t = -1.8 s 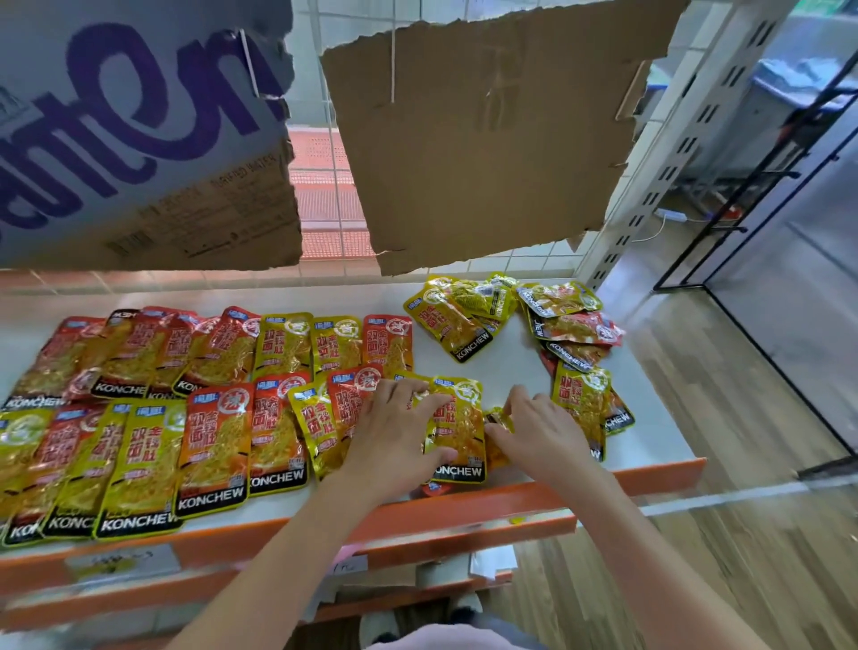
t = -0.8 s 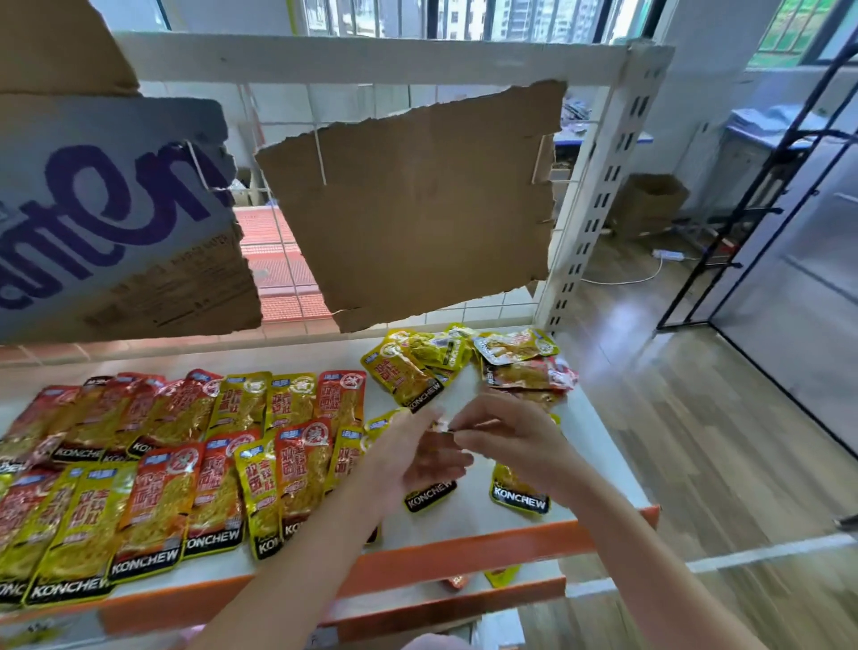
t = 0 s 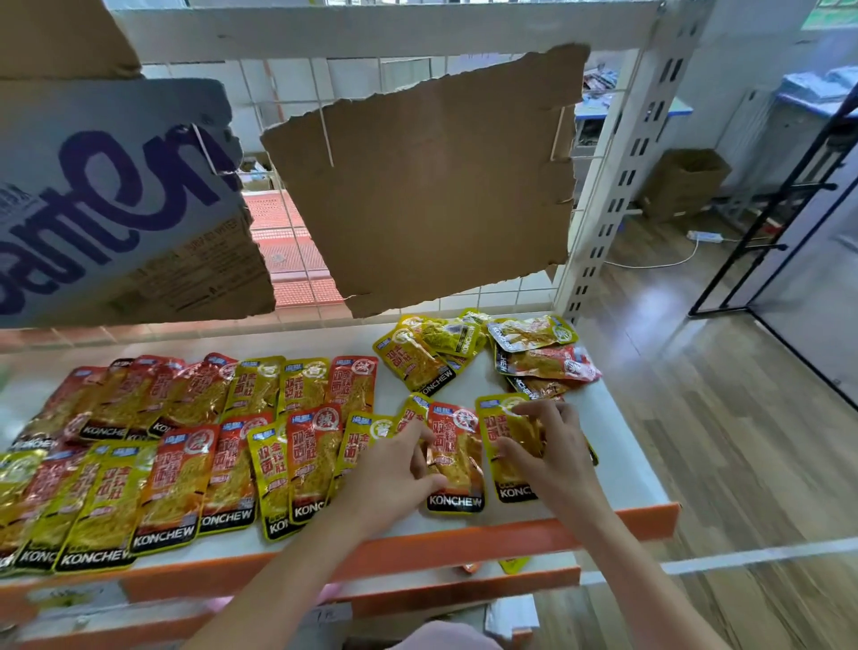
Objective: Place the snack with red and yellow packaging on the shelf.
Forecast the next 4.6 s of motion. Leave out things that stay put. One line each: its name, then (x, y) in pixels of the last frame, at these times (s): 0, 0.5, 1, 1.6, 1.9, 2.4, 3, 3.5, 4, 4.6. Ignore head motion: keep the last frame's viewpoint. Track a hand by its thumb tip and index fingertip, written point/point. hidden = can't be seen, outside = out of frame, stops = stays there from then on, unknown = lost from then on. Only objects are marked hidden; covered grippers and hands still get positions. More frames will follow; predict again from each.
yellow Konchew snack packet: (509, 446) (485, 453) stops
yellow Konchew snack packet: (412, 422) (410, 451) (415, 462) stops
yellow Konchew snack packet: (413, 359) (413, 359) (417, 350) (377, 357) (374, 369) stops
yellow Konchew snack packet: (440, 335) (440, 335) (439, 330) (409, 345) (406, 352) (436, 361) stops
yellow Konchew snack packet: (469, 330) (469, 330) (469, 330) (469, 330) (469, 330) (468, 333) (459, 333) (436, 346) (407, 360) (445, 368)
red Konchew snack packet: hidden hidden hidden hidden hidden (524, 340) (542, 337) (521, 353) (523, 331) (492, 345)
yellow Konchew snack packet: hidden hidden hidden hidden hidden hidden (515, 325) (501, 330) (500, 311) (510, 330)
left hand: (449, 470)/(440, 436) (425, 437)/(426, 408) (424, 352)/(380, 333) (378, 361)/(374, 332) (380, 377)/(366, 347) (473, 351)/(441, 336) (435, 321)/(432, 335) (410, 329)/(417, 335) (416, 305)/(412, 303) (420, 347)/(433, 323)
right hand: (498, 438)/(511, 410) (463, 410)/(467, 404) (436, 339)/(450, 306) (412, 369)/(430, 360) (413, 387)/(406, 369) (516, 354)/(517, 335) (533, 350)/(544, 357) (506, 361)/(502, 340) (500, 347)/(498, 327) (505, 340)/(475, 342)

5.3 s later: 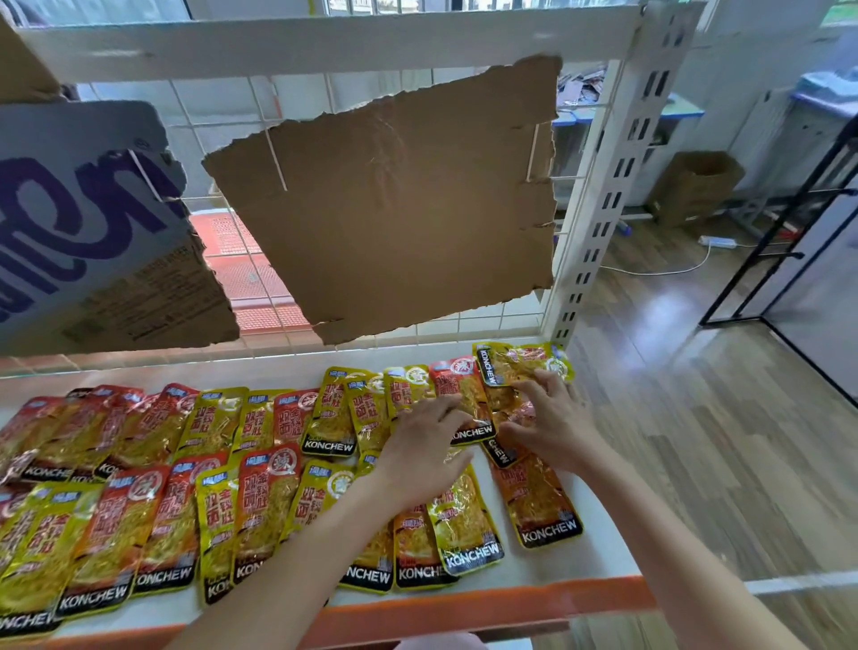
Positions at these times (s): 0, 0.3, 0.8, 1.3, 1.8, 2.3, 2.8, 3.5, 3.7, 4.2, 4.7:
yellow Konchew snack packet: (463, 519) (462, 520) (470, 551) (446, 495) (468, 531) stops
red Konchew snack packet: (534, 496) (534, 496) (534, 496) (536, 505) (492, 517) (490, 509) stops
red Konchew snack packet: (515, 432) (516, 441) (566, 445) (568, 460) (571, 448) (555, 509) stops
yellow Konchew snack packet: (526, 363) (526, 363) (526, 363) (526, 363) (526, 363) (526, 363) (522, 367) (559, 402) (572, 377) (531, 397) (531, 379)
yellow Konchew snack packet: (497, 389) (497, 389) (497, 389) (497, 389) (497, 389) (497, 389) (496, 382) (488, 386) (486, 388) (450, 383) (482, 390)
left hand: (476, 442)/(474, 408) (471, 444)/(472, 412) (538, 505)/(488, 458) (549, 493)/(521, 464) (469, 482)/(462, 467) (501, 426)/(503, 410) (483, 396)/(476, 368) (495, 384)/(485, 391) (485, 380)/(479, 402) (447, 366)/(446, 371) (485, 399)/(462, 363)
right hand: (498, 418)/(510, 377) (507, 434)/(529, 392) (603, 441)/(610, 424) (564, 494)/(585, 480) (589, 426)/(605, 412) (532, 472)/(537, 406) (545, 371)/(545, 352) (554, 402)/(589, 402) (576, 369)/(581, 377) (557, 421)/(532, 373) (536, 348)/(540, 337)

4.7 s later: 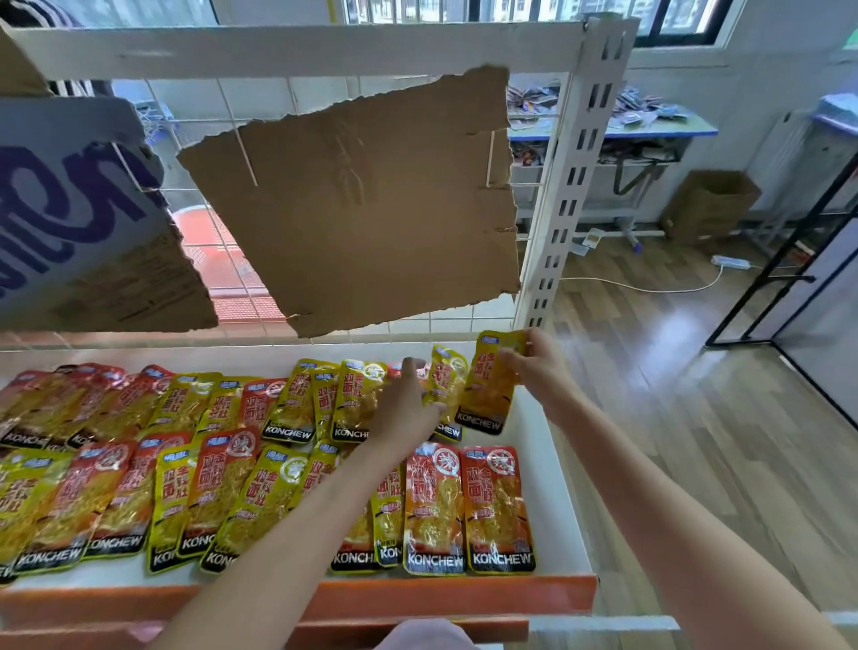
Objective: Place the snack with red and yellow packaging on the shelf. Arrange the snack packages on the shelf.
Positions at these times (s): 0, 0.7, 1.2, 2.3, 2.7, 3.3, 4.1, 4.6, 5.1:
yellow Konchew snack packet: (491, 381) (470, 410) hidden hidden hidden hidden hidden hidden hidden
left hand: (443, 397)/(426, 362) (255, 509)/(251, 492) outside outside outside outside outside outside outside
right hand: (499, 351)/(504, 341) (311, 502)/(294, 494) outside outside outside outside outside outside outside

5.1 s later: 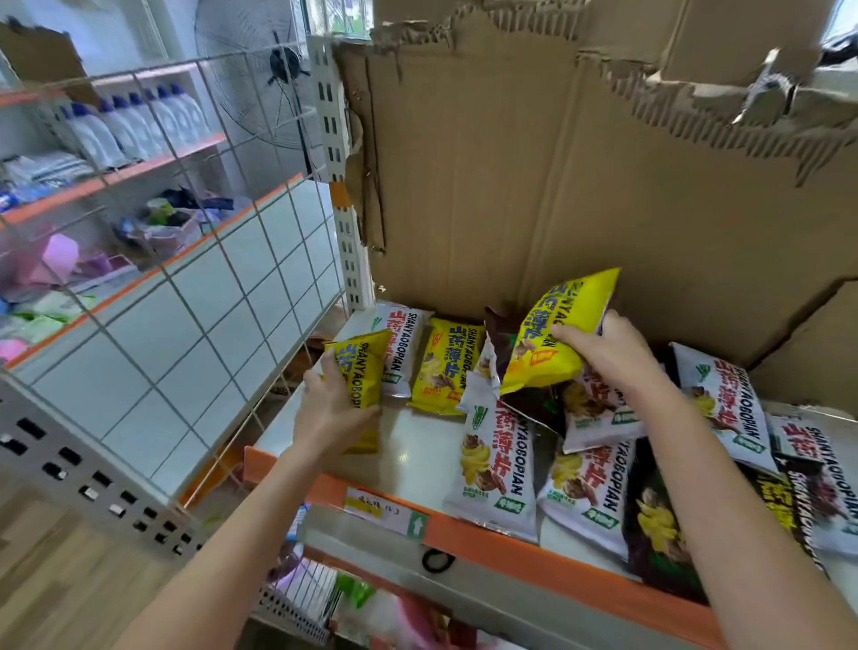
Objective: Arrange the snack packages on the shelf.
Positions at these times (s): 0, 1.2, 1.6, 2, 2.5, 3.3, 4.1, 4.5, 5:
yellow chip bag: (556, 331) (561, 356) (561, 356) (561, 356) (561, 356) (561, 356) (540, 383) (532, 376) (532, 376)
yellow chip bag: (359, 382) (666, 338) stops
yellow chip bag: (449, 366) (461, 289) (613, 336) (629, 348) (629, 348) (629, 348) (630, 352) (594, 365) (594, 365)
white chip bag: (495, 464) (495, 464) (495, 464) (495, 464) (482, 473) (485, 472) (330, 388) stops
white chip bag: (480, 375) (480, 375) (479, 383) (484, 340) (439, 347) (432, 372) stops
left hand: (382, 404)/(334, 347) (468, 299)/(444, 284) (476, 368)/(465, 367) (484, 360)/(467, 369) (431, 388)/(410, 338) (477, 446)/(435, 402) (477, 387)/(471, 369) (608, 469)/(567, 421) (578, 431)/(572, 373)
right hand: (540, 329)/(562, 323) (536, 320)/(541, 294) (621, 352)/(633, 312) (493, 378)/(480, 362) (441, 414)/(464, 387) (458, 392)/(458, 391) (563, 361)/(548, 356) (646, 422)/(651, 430) (610, 416)/(646, 401)

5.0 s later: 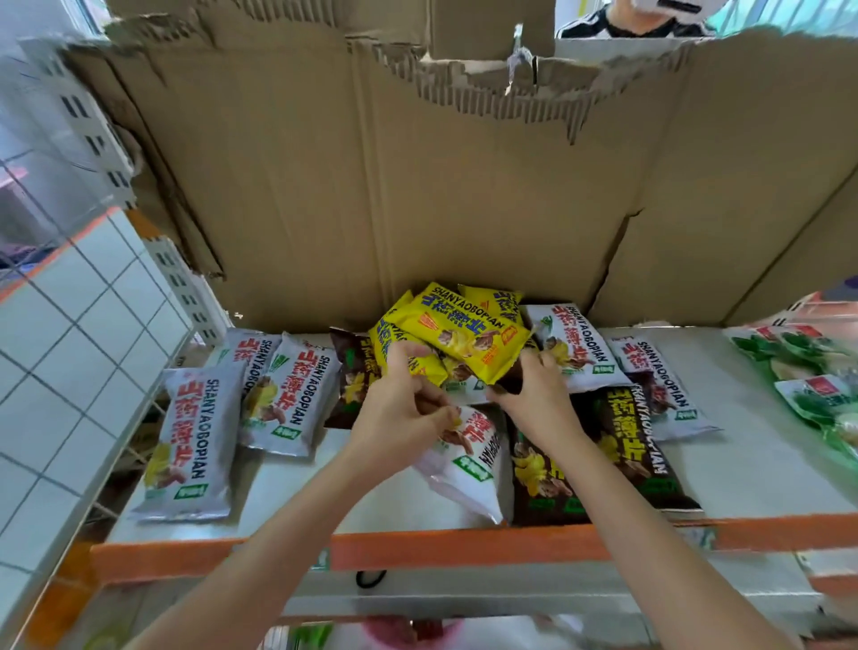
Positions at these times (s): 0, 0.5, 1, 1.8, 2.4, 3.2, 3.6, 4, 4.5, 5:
yellow chip bag: (493, 306) (493, 306) (493, 306) (493, 306) (493, 306) (522, 332) stops
white chip bag: (464, 458) (353, 377) (343, 384) (285, 370) (221, 407) (230, 418) (230, 418) (230, 418) (230, 418) hidden
white chip bag: (465, 385) (447, 405) (426, 442) (373, 389) (293, 400) (313, 406) stops
white chip bag: (574, 346) (574, 346) (574, 346) (574, 346) (574, 346) (571, 342) (597, 334) (574, 369) (493, 362) (243, 409)
white chip bag: (660, 386) (660, 386) (660, 386) (660, 386) (660, 386) (660, 386) (649, 383) (640, 381) (575, 281) (330, 381)
left hand: (450, 409)/(432, 356) (340, 345)/(321, 332) (373, 401)/(355, 352) (315, 397)/(304, 332) (269, 437)/(246, 370) (534, 387)/(526, 365) (628, 323)/(603, 342) (593, 360)/(574, 335) (508, 349)/(497, 331) (254, 400)/(202, 388)
right hand: (484, 384)/(511, 361) (485, 398)/(494, 402) (447, 410)/(455, 409) (385, 368)/(369, 370) (307, 418)/(306, 371) (564, 363)/(599, 333) (612, 346)/(611, 332) (651, 392)/(674, 365) (575, 307)/(588, 247) (334, 376)/(344, 319)

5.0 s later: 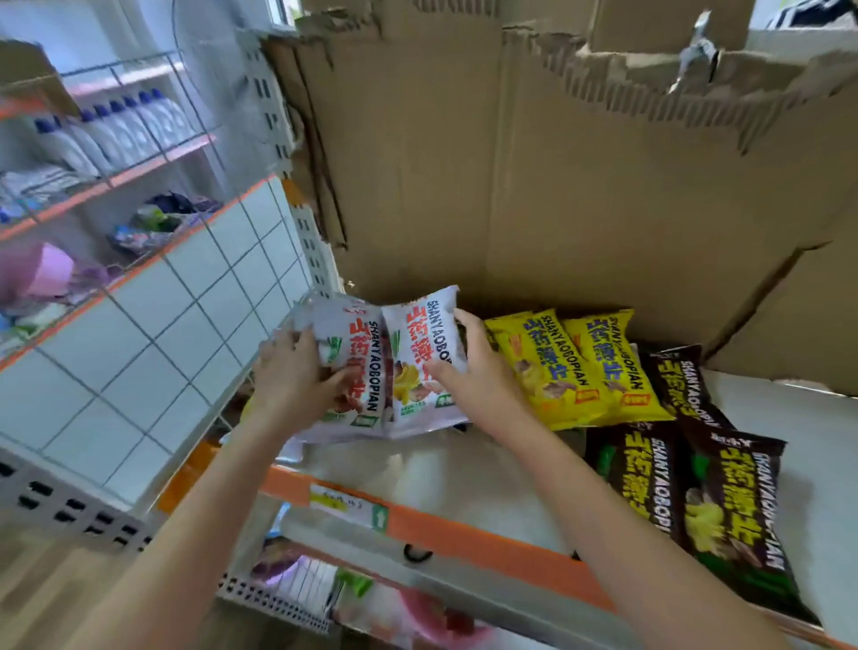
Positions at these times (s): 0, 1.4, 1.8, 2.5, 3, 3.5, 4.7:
yellow chip bag: (509, 355) (493, 369) (501, 367) (512, 372) (492, 365) (540, 362) (633, 358)
yellow chip bag: (617, 366) (618, 364) (614, 336) (654, 425) (654, 425) (686, 424) (733, 432)
yellow chip bag: (556, 369) (538, 347) (542, 337) (573, 441) (577, 416) (619, 415) (649, 436)
white chip bag: (343, 369) (367, 313) stops
white chip bag: (424, 362) (328, 422) stops
white chip bag: hidden (638, 360) (616, 368) (607, 326) (393, 401) (391, 387) (400, 409)
dark brown chip bag: (449, 363) (449, 363) (449, 363) (449, 363) (449, 363) (449, 363) (577, 411)
left hand: (354, 363)/(315, 342) (621, 445)/(602, 353) (590, 367)/(568, 365) (602, 407)/(576, 373) (422, 394)/(360, 335) (431, 399)/(441, 345) (602, 419)/(580, 362)
right hand: (428, 359)/(447, 306) (653, 381)/(621, 380) (586, 388)/(640, 374) (604, 326)/(627, 321) (466, 366)/(461, 351) (512, 410)/(516, 379) (793, 473)/(825, 448)

